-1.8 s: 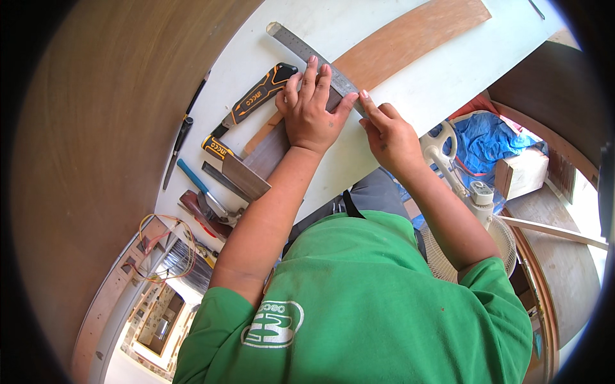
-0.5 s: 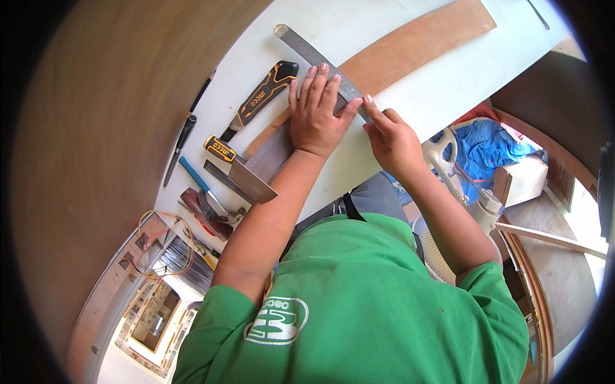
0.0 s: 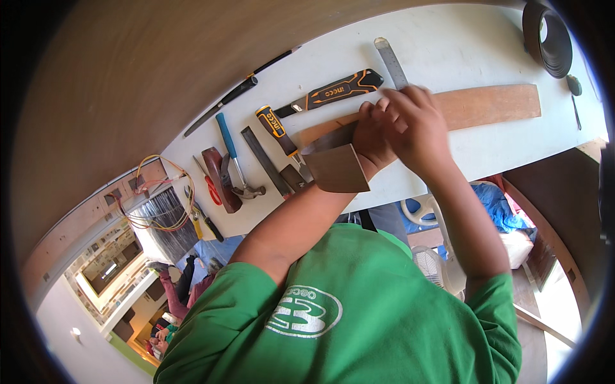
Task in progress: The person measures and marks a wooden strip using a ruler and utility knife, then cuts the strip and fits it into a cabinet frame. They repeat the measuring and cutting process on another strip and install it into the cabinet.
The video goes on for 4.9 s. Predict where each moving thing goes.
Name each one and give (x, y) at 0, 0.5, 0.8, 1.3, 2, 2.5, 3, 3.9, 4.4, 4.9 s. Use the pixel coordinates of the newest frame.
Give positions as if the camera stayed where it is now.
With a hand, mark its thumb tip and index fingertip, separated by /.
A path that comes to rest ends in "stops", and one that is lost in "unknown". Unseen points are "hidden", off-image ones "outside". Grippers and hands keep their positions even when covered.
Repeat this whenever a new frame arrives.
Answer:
steel ruler: (403, 88) (411, 102) (411, 112) stops
black and orange utility knife: (329, 93) (325, 88) (460, 65) (442, 137) (437, 137) (443, 138) (445, 167) (441, 163) stops
left hand: (406, 127)/(402, 106) (410, 123)/(412, 100) (416, 131)/(408, 109) (412, 128)/(402, 104) (413, 140)/(401, 91) stops
right hand: (384, 118)/(382, 92) (330, 98)/(320, 87) (443, 80)/(452, 60) (424, 149)/(438, 145) (425, 149)/(436, 141) (430, 146)/(442, 144) (439, 163)/(442, 147) (430, 146)/(431, 135) stops

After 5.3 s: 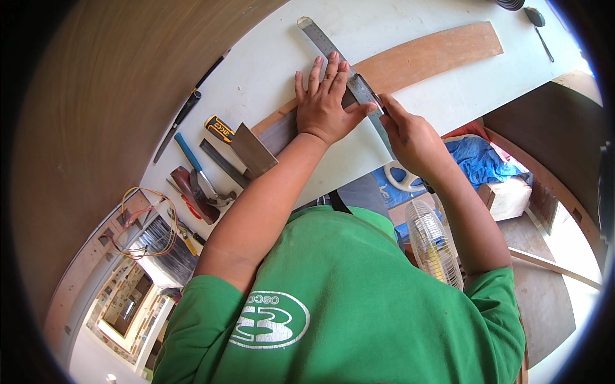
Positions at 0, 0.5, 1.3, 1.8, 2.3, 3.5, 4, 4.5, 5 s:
black and orange utility knife: (399, 129) (403, 137) (409, 145) (415, 149) (415, 141) (396, 123) (396, 124) (400, 131) (406, 140)
right hand: (385, 119)/(381, 99) (390, 128)/(388, 110) (395, 136)/(392, 117) (404, 140)/(400, 119) (404, 134)/(401, 113) (379, 106)/(378, 95) (377, 107)/(378, 96) (385, 119)/(382, 100) (392, 130)/(389, 111)

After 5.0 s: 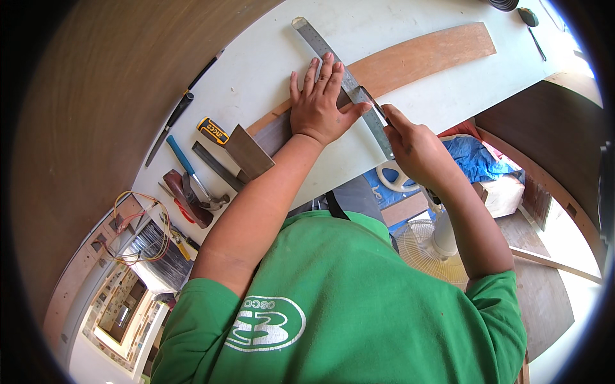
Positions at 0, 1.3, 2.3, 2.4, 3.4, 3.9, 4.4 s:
black and orange utility knife: (401, 140) (412, 137) (393, 126) (392, 126) (395, 128) (398, 133) (406, 139)
right hand: (387, 130)/(384, 111) (400, 128)/(399, 108) (378, 111)/(375, 98) (378, 111)/(375, 98) (380, 117)/(377, 98) (384, 122)/(380, 102) (393, 128)/(388, 110)

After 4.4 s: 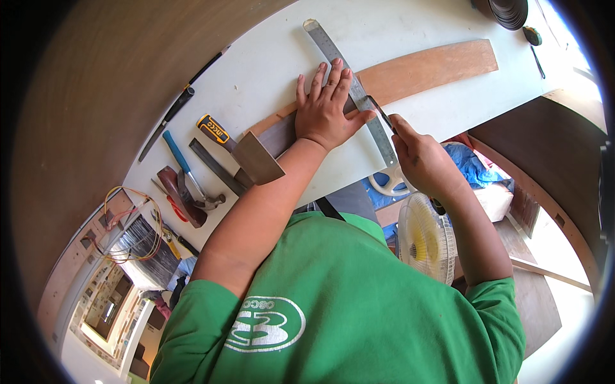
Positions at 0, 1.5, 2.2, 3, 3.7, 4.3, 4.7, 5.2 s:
steel ruler: (357, 90) (358, 92) (357, 92) (359, 92) (359, 91) (354, 93) (350, 94) (405, 86)
black and orange utility knife: (407, 149) (409, 143) (403, 140) (406, 149) (415, 150) (418, 60) stops
dark brown laminate strip: (276, 138) (276, 138) (276, 139) (277, 139) (278, 137) (267, 143) (270, 138) (261, 132)
left hand: (374, 115)/(346, 71) (373, 115)/(346, 70) (375, 115)/(347, 69) (374, 116)/(348, 71) (373, 114)/(348, 70) (368, 115)/(340, 66) (355, 110)/(335, 63) (336, 115)/(331, 78)
right hand: (396, 138)/(391, 119) (397, 130)/(393, 113) (391, 125)/(386, 110) (394, 138)/(391, 119) (407, 141)/(405, 122) (401, 57)/(404, 38) (372, 142)/(375, 138) (434, 148)/(429, 148)

